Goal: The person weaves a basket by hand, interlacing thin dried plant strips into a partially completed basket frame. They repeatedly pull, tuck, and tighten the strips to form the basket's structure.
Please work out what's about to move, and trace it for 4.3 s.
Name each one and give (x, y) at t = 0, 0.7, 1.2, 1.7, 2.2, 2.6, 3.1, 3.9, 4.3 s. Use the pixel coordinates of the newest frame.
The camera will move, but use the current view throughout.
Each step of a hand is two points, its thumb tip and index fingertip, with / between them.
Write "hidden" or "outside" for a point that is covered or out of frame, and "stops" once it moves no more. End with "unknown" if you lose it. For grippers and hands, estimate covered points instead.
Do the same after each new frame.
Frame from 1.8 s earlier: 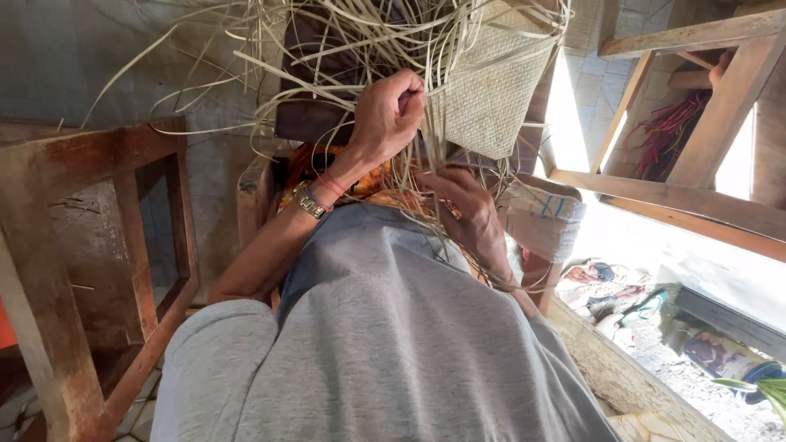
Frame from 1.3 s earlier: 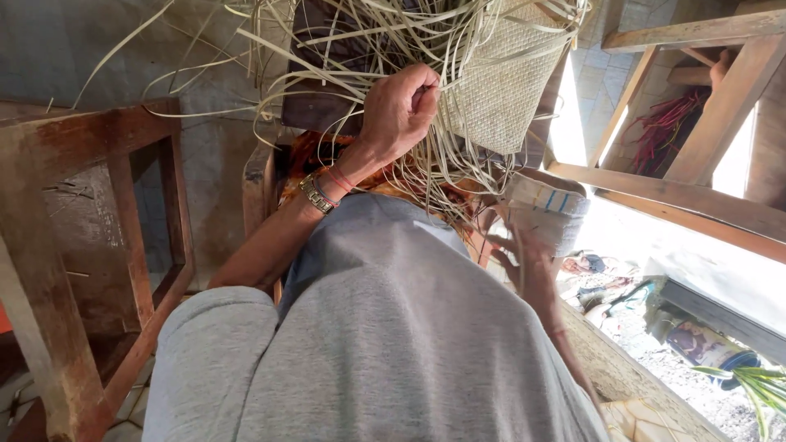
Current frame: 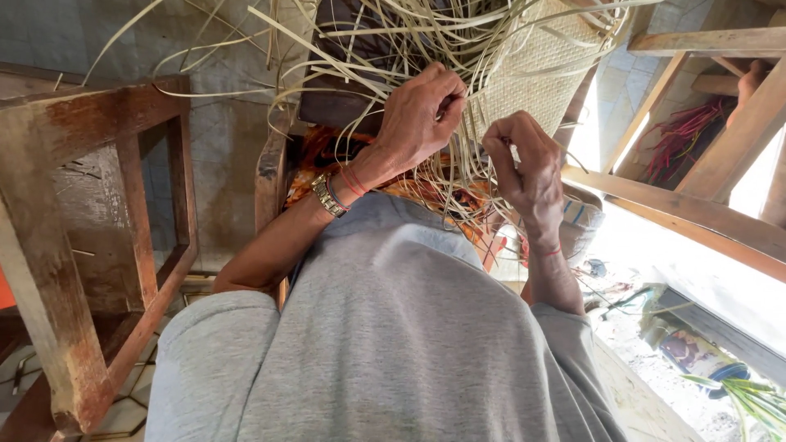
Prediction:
partly woven straw basket with loose strips: (526, 74) (519, 87) (535, 67) (534, 76) (549, 85) (569, 78) (560, 68) (560, 86) (574, 88)
left hand: (458, 101)/(455, 107) (448, 102)/(450, 110) (455, 107)/(461, 110) (470, 101)/(461, 107) (481, 116)/(488, 120) (500, 118)/(496, 125) (488, 123)/(495, 123) (493, 114)/(497, 123) (503, 134)/(498, 139)
right hand: (493, 139)/(494, 154) (592, 146)/(587, 148) (468, 110)/(476, 113) (473, 129)/(475, 130) (491, 146)/(490, 147) (513, 131)/(502, 142) (541, 100)/(531, 100) (491, 140)/(497, 149) (534, 116)/(525, 137)

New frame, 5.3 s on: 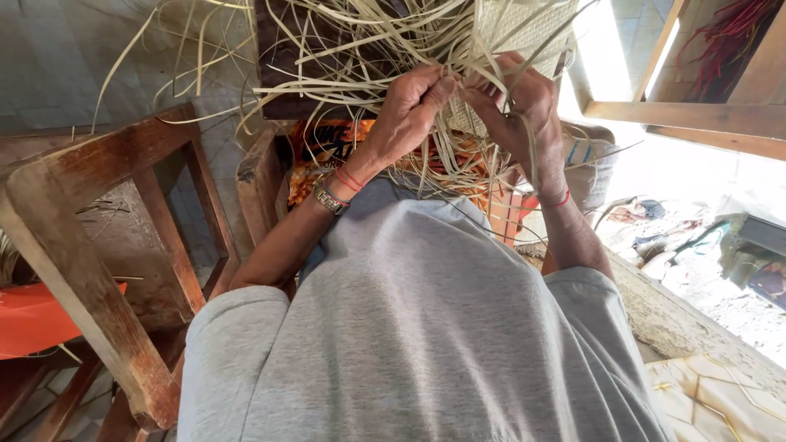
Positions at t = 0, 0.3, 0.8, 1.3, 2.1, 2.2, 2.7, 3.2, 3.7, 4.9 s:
partly woven straw basket with loose strips: (510, 37) (509, 38) (510, 50) (506, 45) (505, 43) (505, 41) (507, 39) (481, 88) (476, 79) (522, 61)
left hand: (454, 85)/(461, 97) (455, 86)/(464, 88) (451, 83)/(453, 94) (457, 94)/(461, 102) (459, 82)/(445, 101) (461, 88)/(449, 102) (466, 88)/(457, 106) (457, 113)/(441, 120) (458, 106)/(435, 124) (471, 99)/(466, 121)
right hand: (467, 81)/(477, 87) (469, 80)/(471, 78) (471, 108)/(482, 127) (474, 91)/(472, 108) (465, 89)/(474, 101) (470, 85)/(474, 100) (465, 73)/(455, 87) (456, 36)/(446, 53) (473, 28)/(473, 45) outside/(750, 132)

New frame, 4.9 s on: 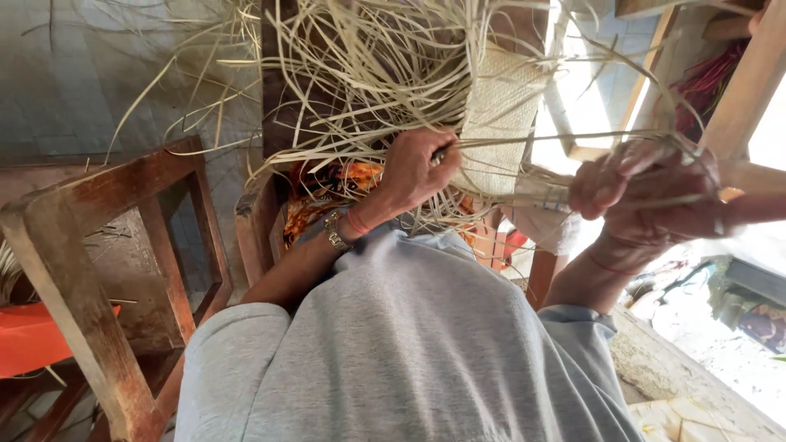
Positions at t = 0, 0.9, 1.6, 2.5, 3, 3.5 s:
partly woven straw basket with loose strips: (497, 117) (490, 100) (492, 67) (493, 66) (489, 78) (497, 96)
left hand: (453, 147)/(450, 165) (434, 120)/(426, 133) (436, 120)/(434, 100) (437, 115)/(438, 108) (433, 104)/(426, 116) (451, 106)/(429, 125)
right hand: (764, 215)/(672, 192) (607, 296)/(612, 264) (448, 111)/(442, 100) (443, 112)/(439, 106) (437, 141)/(447, 145) (395, 240)/(398, 236)

